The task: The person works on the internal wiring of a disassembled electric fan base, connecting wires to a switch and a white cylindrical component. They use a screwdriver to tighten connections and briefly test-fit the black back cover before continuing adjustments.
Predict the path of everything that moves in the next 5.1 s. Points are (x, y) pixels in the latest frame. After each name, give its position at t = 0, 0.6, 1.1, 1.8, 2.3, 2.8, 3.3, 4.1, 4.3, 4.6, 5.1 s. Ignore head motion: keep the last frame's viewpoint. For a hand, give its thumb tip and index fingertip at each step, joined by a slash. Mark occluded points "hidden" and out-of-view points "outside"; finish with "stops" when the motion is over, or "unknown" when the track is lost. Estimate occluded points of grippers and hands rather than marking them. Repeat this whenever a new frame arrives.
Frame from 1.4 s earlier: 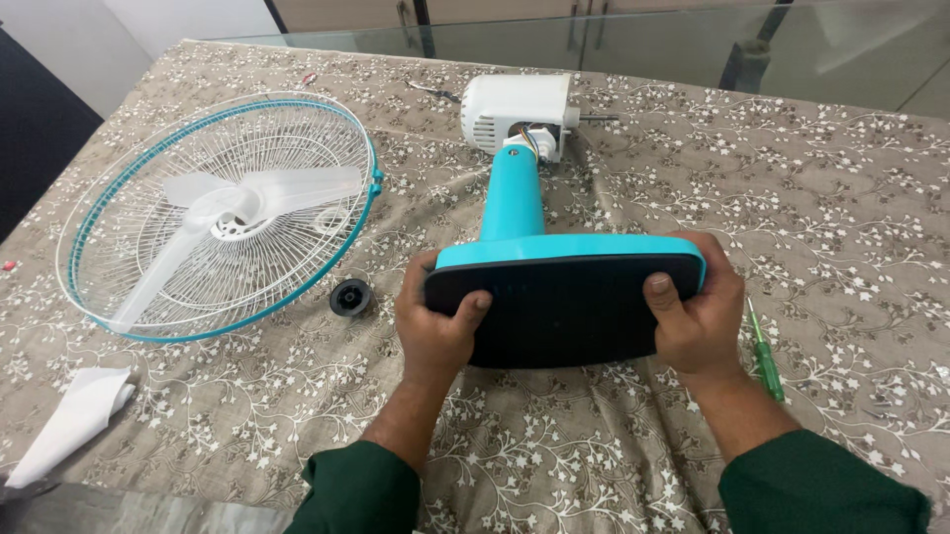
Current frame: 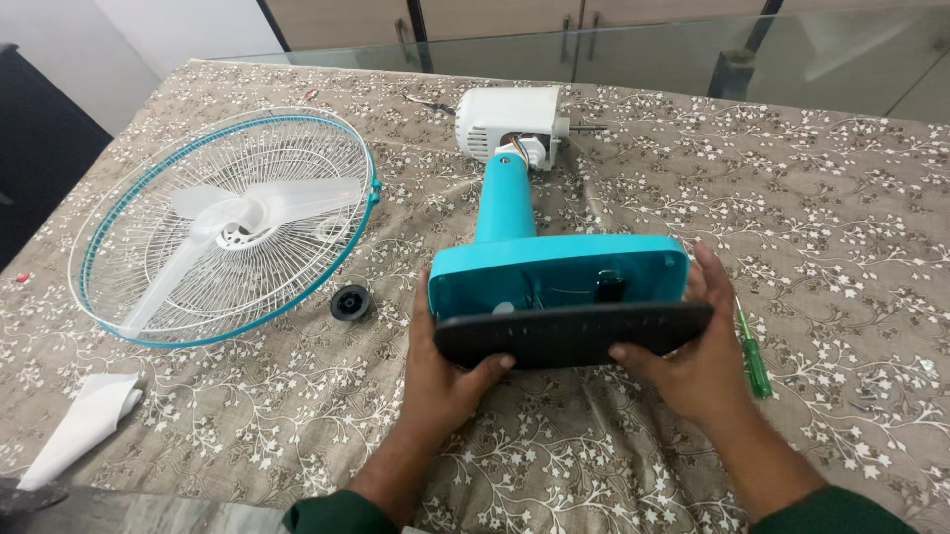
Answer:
turquoise fan base with white motor: (531, 249) (535, 247) (535, 247) (535, 247) (535, 247) (535, 244) (538, 254) (538, 244) (547, 181) (554, 120) (557, 142)
black base cover: (572, 334) (676, 296) (599, 355) (564, 348) (563, 316) (560, 311) (570, 317) (565, 305) (577, 266) (584, 218) (587, 232)
left hand: (511, 360)/(424, 270) (575, 427)/(542, 352) (492, 354)/(494, 319) (470, 373)/(449, 351) (477, 340)/(418, 290) (496, 314)/(448, 264) (517, 314)/(464, 274) (521, 341)/(469, 281) (526, 306)/(473, 253) (535, 265)/(484, 220) (542, 318)/(470, 224)
right hand: (618, 354)/(704, 253) (762, 370)/(706, 332) (748, 362)/(792, 303) (647, 392)/(676, 345) (628, 343)/(690, 274) (632, 298)/(666, 245) (655, 288)/(670, 256) (643, 278)/(659, 245) (667, 235)/(688, 202) (629, 279)/(674, 214) (629, 287)/(669, 224)

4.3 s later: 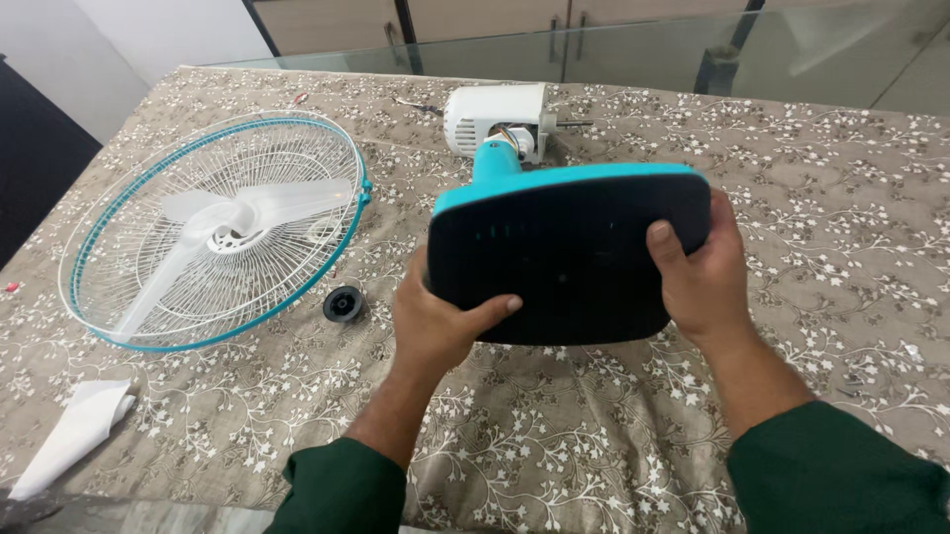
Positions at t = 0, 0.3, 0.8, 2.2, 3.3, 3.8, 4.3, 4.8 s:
turquoise fan base with white motor: (531, 177) (536, 115) (540, 138) (547, 231) (539, 241) stops
black base cover: (566, 261) (570, 214) (573, 227) (818, 288) (879, 311) stops
green screwdriver: (745, 346) (745, 346) (745, 346) hidden (758, 337) (661, 359) (562, 372) (568, 380)
left hand: (515, 303)/(462, 251) (522, 261)/(471, 217) (530, 314)/(457, 221) (538, 356)/(471, 309) (556, 334)/(534, 311) (545, 331)/(533, 319) (536, 332)/(531, 320) (536, 330)/(532, 321)
right hand: (653, 228)/(675, 195) (617, 273)/(661, 207) (618, 281)/(656, 217) (861, 345)/(866, 320) (752, 362)/(777, 355) (665, 396)/(647, 387) (554, 374)/(542, 378) (566, 382)/(552, 390)

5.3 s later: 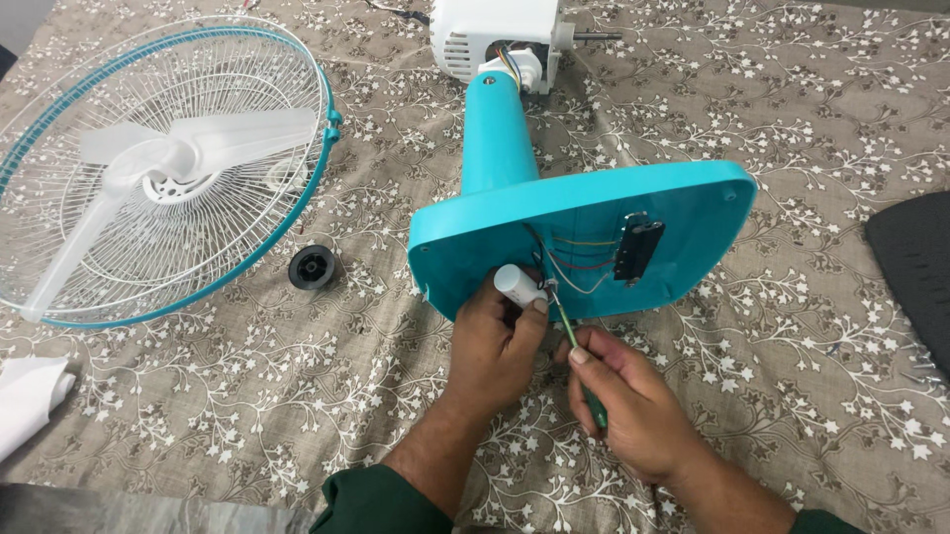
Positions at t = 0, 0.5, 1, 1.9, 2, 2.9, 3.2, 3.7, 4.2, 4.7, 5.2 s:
green screwdriver: (580, 362) (585, 356) (586, 357) (585, 356) (581, 358) (573, 356) (575, 343) (572, 336) (576, 361) (571, 361) (582, 361)
left hand: (541, 300)/(534, 288) (546, 304)/(537, 287) (547, 305)/(537, 291) (547, 303)/(537, 285) (547, 301)/(536, 283) (540, 302)/(524, 263) stops
right hand: (576, 354)/(557, 363) (580, 333)/(566, 350) (592, 327)/(557, 351) (604, 340)/(579, 340) (593, 343)/(576, 342) (585, 344)/(565, 366) (579, 342)/(564, 352) (569, 345)/(569, 356) (574, 327)/(560, 337) (576, 336)/(562, 329) (553, 323)/(568, 324)

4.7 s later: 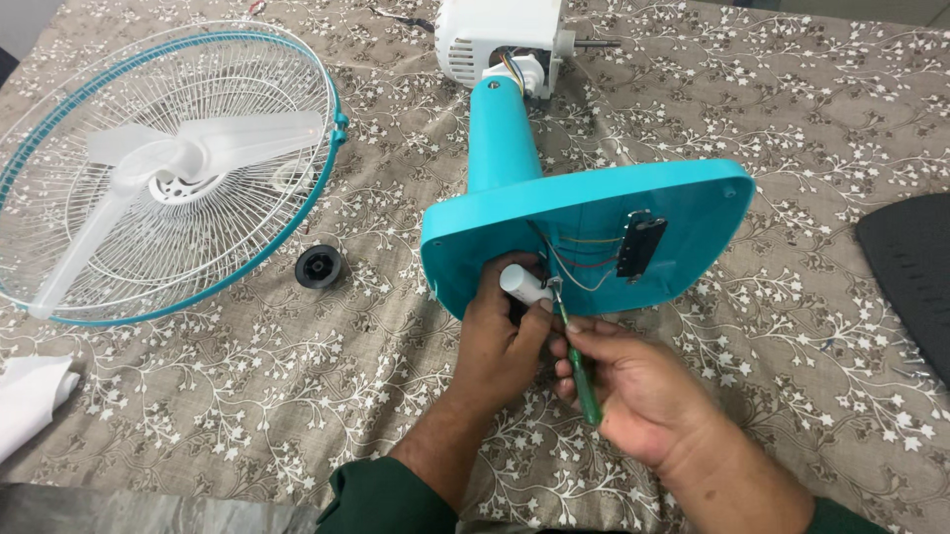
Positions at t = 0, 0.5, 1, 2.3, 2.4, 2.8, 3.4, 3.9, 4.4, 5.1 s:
green screwdriver: (574, 356) (585, 355) (586, 349) (581, 355) (578, 355) (571, 358) (555, 359) (554, 359) (564, 361) (562, 353)
right hand: (578, 331)/(565, 324) (556, 319)/(570, 320) (578, 309)/(558, 305) (576, 324)/(562, 320) (586, 324)/(559, 318) (575, 329)/(555, 320) (552, 324)/(538, 317) (550, 321)/(547, 320) (570, 322)/(557, 328) (586, 386)/(554, 383)

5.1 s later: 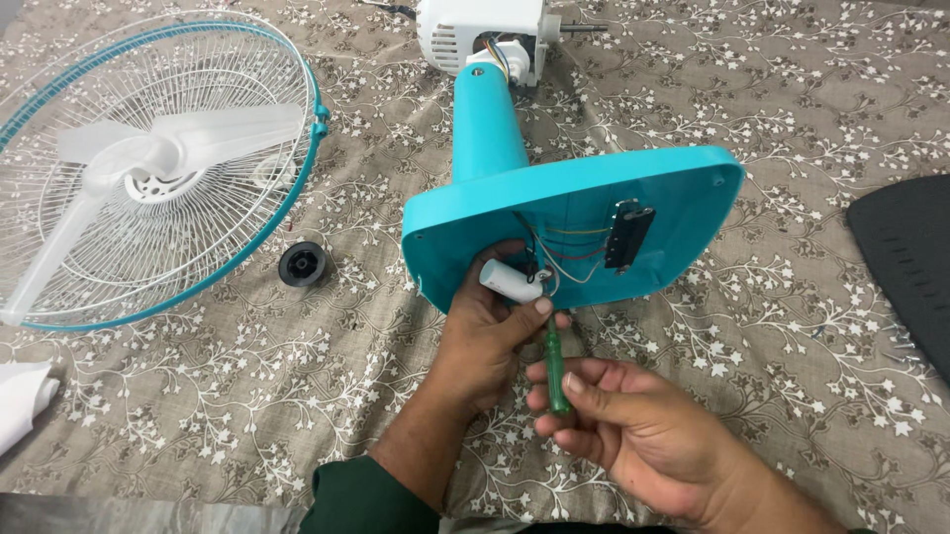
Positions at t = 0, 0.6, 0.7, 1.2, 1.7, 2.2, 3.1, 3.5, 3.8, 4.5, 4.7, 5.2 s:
green screwdriver: (554, 350) (588, 341) (589, 352) (638, 282) (634, 273) (638, 279) (639, 283) (634, 308) (623, 330) stops
white cylindrical capacitor: (508, 280) (510, 291) (509, 292) (510, 289) (517, 302) (512, 299) (534, 316) (519, 291) (494, 273) (516, 288) (515, 282) (494, 283)
left hand: (545, 303)/(523, 253) (544, 302)/(533, 282) (543, 302)/(534, 279) (545, 301)/(534, 276) (538, 308)/(530, 282) (545, 305)/(517, 270) (546, 319)/(538, 293) (541, 305)/(514, 261) (501, 289)/(463, 246) (495, 287)/(510, 271) (529, 305)/(513, 253) (477, 285)/(511, 271)
right hand: (578, 384)/(546, 381) (582, 385)/(568, 376) (582, 387)/(576, 379) (563, 299)/(601, 311) (551, 283)/(599, 301) (554, 291)/(596, 298) (563, 298)/(600, 303) (587, 335)/(611, 342) stops

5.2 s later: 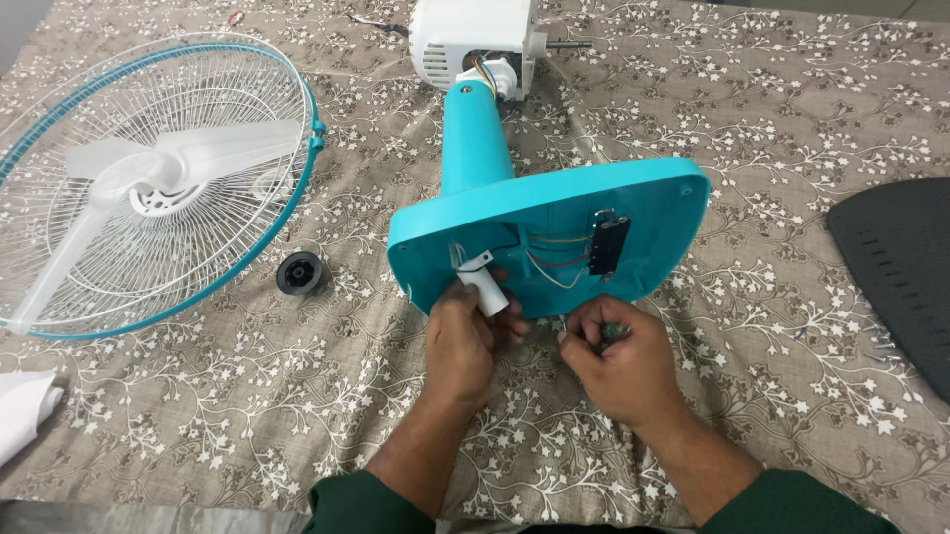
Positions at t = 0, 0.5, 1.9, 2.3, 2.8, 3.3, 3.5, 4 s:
green screwdriver: (612, 329) (608, 330) (604, 336) (599, 338) (595, 313) (578, 315) (580, 312) (581, 307)
white cylindrical capacitor: (484, 288) (492, 294) (500, 287) (505, 282) (512, 274) stops
small metal screw: (563, 332) (560, 333) (551, 330) (540, 327) (545, 289) (527, 291) stops
left hand: (467, 290)/(500, 276) (482, 287)/(492, 259) (492, 289)/(503, 261) (511, 288)/(493, 270) (501, 290)/(500, 254) (501, 284)/(499, 253) stops
right hand: (567, 337)/(594, 348) (566, 338)/(593, 347) (558, 341)/(590, 354) (544, 338)/(585, 354) (549, 299)/(574, 325) (532, 300)/(559, 326) (532, 297)/(562, 329) (534, 293)/(565, 324)

